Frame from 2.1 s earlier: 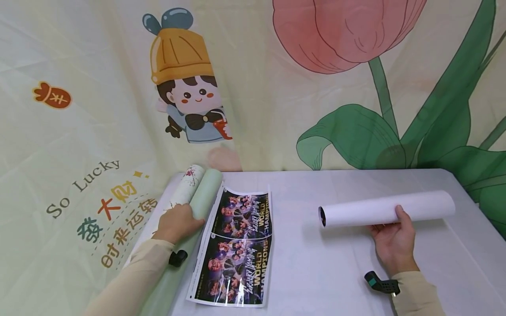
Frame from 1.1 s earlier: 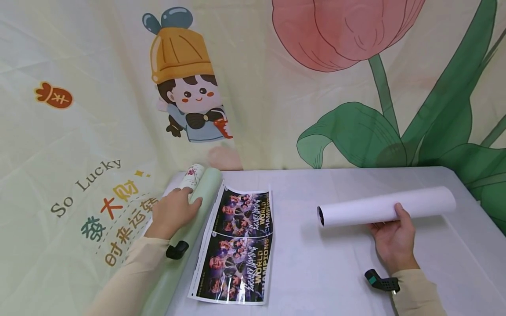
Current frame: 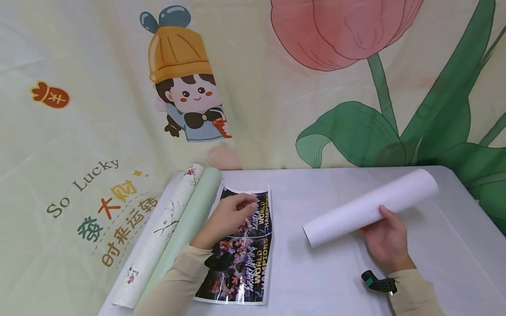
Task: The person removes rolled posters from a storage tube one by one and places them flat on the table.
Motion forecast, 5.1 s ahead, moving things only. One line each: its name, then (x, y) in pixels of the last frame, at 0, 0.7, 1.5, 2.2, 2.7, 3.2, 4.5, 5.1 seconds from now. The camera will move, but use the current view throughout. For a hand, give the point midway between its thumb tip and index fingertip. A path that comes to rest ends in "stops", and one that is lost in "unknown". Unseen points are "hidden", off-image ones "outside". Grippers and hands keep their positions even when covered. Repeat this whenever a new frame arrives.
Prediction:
purple group-photo poster with white back: (370, 208) (361, 213) (358, 215) (341, 206) (339, 204) (333, 212) (330, 220) (332, 223)
left hand: (245, 202) (289, 223) (305, 236) (302, 232) (302, 237) (295, 232) (303, 243) (292, 230)
right hand: (363, 200) (354, 202) (350, 204) (334, 203) (320, 210) (321, 212) (326, 210) (333, 212)

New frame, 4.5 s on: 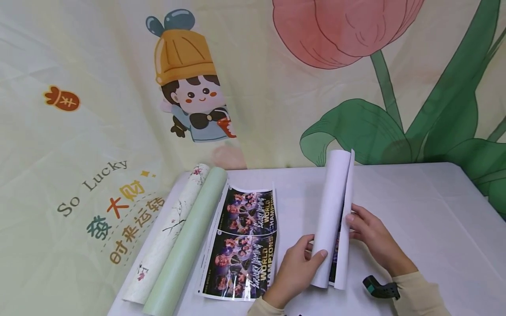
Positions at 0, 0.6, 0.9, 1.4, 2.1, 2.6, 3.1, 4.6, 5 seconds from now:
purple group-photo poster with white back: (334, 218) (337, 220) (335, 220) (333, 217) (330, 221) (328, 222) (324, 224) (323, 232) (318, 236)
left hand: (308, 240) (297, 227) (294, 226) (286, 222) (269, 214) (273, 215) (269, 213) (265, 195) (263, 196)
right hand: (330, 207) (338, 210) (341, 208) (343, 209) (348, 207) (347, 206) (351, 201) (347, 211) (341, 213)

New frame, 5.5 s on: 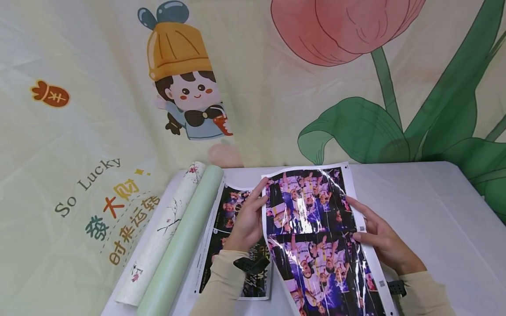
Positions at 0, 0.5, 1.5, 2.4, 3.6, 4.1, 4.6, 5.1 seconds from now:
purple group-photo poster with white back: (314, 234) (317, 230) (328, 216) (328, 219) (315, 219) (311, 226) (308, 226) (310, 229)
left hand: (254, 184) (259, 185) (272, 214) (273, 221) (263, 207) (257, 200) (254, 195) (253, 192)
right hand: (336, 213) (336, 211) (348, 201) (346, 206) (335, 210) (331, 214) stops

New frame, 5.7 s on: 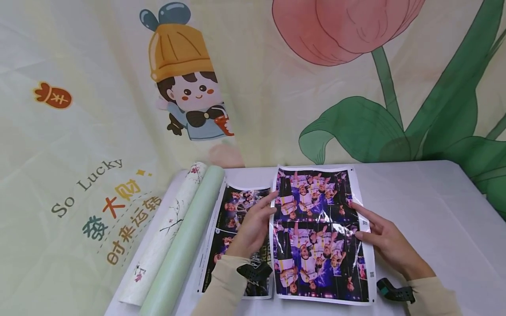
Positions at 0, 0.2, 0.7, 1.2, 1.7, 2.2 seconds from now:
purple group-photo poster with white back: (319, 228) (324, 230) (331, 233) (333, 235) (336, 235) (339, 236)
left hand: (263, 198) (267, 205) (279, 215) (284, 217) stops
right hand: (337, 214) (342, 216) (348, 219) (348, 218) (346, 217) (344, 215)

